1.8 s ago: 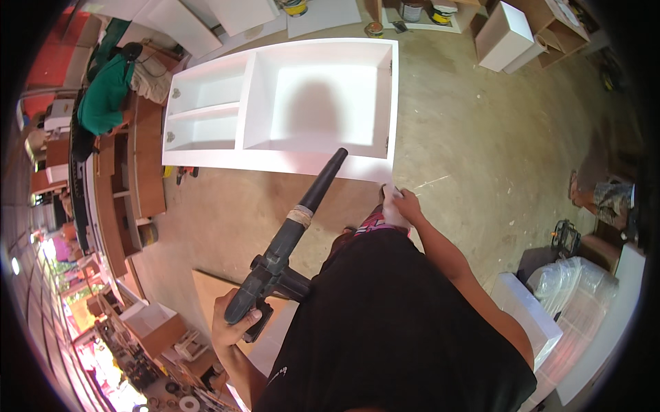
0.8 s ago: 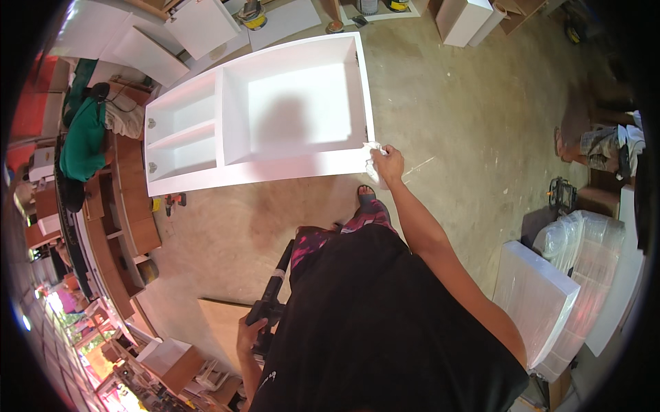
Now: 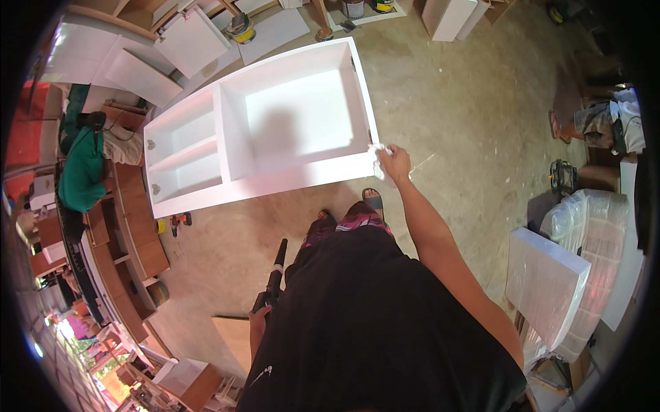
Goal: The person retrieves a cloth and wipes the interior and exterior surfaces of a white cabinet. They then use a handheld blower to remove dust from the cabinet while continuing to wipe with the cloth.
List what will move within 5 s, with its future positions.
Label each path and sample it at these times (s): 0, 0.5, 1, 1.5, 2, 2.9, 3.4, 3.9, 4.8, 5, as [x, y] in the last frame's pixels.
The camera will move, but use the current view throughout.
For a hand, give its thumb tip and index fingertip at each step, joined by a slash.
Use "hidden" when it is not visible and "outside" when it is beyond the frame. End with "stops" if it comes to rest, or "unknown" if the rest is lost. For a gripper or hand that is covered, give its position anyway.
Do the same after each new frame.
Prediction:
black handheld blower: [271, 289] [276, 287] [277, 285] [289, 272] [285, 280] [237, 300] [257, 297] [260, 275] [190, 254] [170, 259]
white cloth: [376, 160] [406, 210] [380, 179] [380, 172] [405, 204] [401, 180] [358, 190] [367, 187] [353, 181] [329, 185]
left hand: [270, 308]/[268, 308] [274, 305]/[273, 303] [277, 303]/[277, 304] [284, 291]/[283, 292] [280, 307]/[278, 304] [250, 333]/[247, 331] [243, 335]/[241, 329] [227, 318]/[225, 310] [157, 293]/[154, 277] [143, 296]/[138, 282]
right hand: [381, 152]/[387, 153] [405, 199]/[404, 202] [381, 163]/[385, 162] [377, 155]/[380, 154] [411, 186]/[403, 186] [405, 173]/[395, 173] [361, 169]/[351, 160] [372, 168]/[367, 156] [344, 179]/[343, 168] [276, 189]/[271, 180]

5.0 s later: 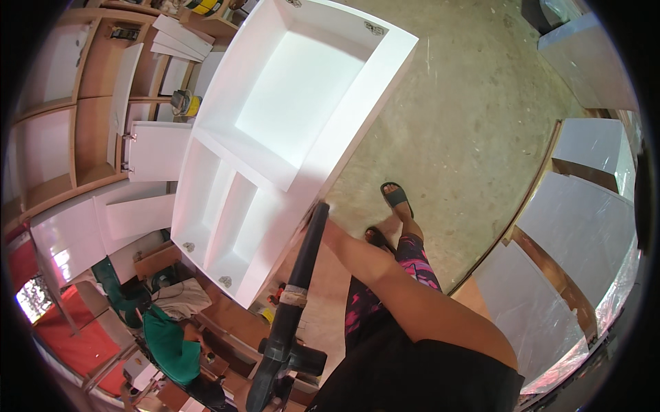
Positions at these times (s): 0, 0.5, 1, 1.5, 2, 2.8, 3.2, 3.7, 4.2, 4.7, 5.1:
black handheld blower: [284, 330] [269, 335] [252, 336] [248, 350] [236, 359] [226, 363] [229, 358] [230, 360] [228, 366] [226, 366] [235, 360]
white cloth: [386, 115] [348, 174] [354, 154] [320, 208] [266, 277] [281, 259] [274, 277] [276, 268] [264, 287] [275, 265] [304, 215]
left hand: [280, 400]/[264, 386] [254, 395]/[239, 378] [239, 386]/[233, 376] [236, 393]/[228, 380] [227, 390]/[222, 380] [222, 397]/[217, 387] [222, 393]/[219, 385] [223, 393]/[220, 383] [225, 396]/[222, 390] [223, 400]/[221, 392] [229, 396]/[226, 387]
right hand: [341, 165]/[328, 165] [340, 179]/[327, 173] [344, 166]/[334, 159] [322, 196]/[311, 192] [274, 261]/[271, 256] [269, 266]/[274, 251] [267, 282]/[274, 264] [270, 276]/[276, 259] [255, 291]/[260, 275] [277, 266]/[270, 259] [306, 216]/[301, 209]

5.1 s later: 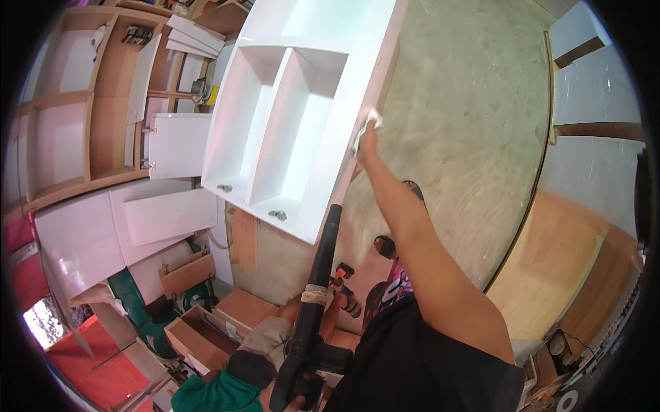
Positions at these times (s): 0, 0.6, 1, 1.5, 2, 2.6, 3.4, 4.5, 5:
black handheld blower: [307, 323] [343, 263] [344, 254] [346, 260] [354, 246] [342, 252] [277, 314] [263, 309] [261, 294]
white cloth: [368, 126] [381, 108] [381, 115] [384, 105] [378, 121] [395, 74] [363, 122] [354, 134] [370, 105]
left hand: [302, 399]/[292, 383] [324, 371]/[309, 341] [328, 357]/[308, 329] [323, 357]/[297, 333] [342, 346]/[317, 319] [331, 352]/[309, 332] [268, 386]/[262, 375] [256, 378]/[252, 363] [259, 371]/[254, 358]
right hand: [372, 120]/[362, 125] [390, 97]/[379, 102] [389, 104]/[379, 109] [394, 91]/[380, 99] [389, 105]/[376, 113] [395, 73]/[386, 76] [354, 151]/[355, 128] [355, 147]/[360, 128] [368, 105]/[375, 87]

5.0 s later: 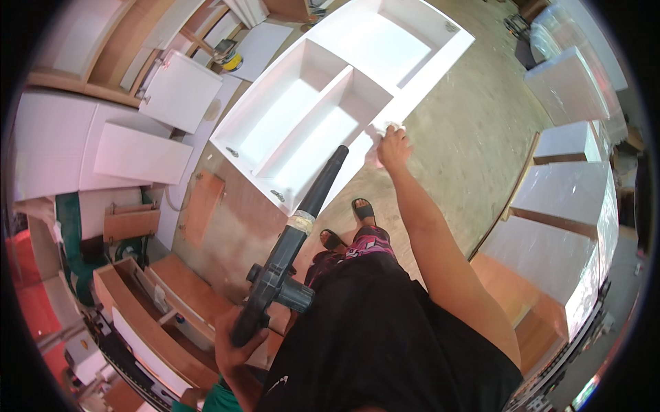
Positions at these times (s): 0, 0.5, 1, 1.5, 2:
black handheld blower: [283, 257] [282, 314] [276, 323] [229, 307] [222, 281]
white cloth: [384, 139] [333, 189] [306, 204] [258, 142] hidden
left hand: [265, 333]/[258, 320] [285, 378]/[271, 372] [289, 378]/[283, 373] [244, 348]/[244, 347] [226, 326]/[223, 324]
right hand: [383, 139]/[392, 128] [321, 223]/[313, 204] [321, 238]/[310, 234] [268, 170]/[268, 162] [285, 169]/[282, 161]

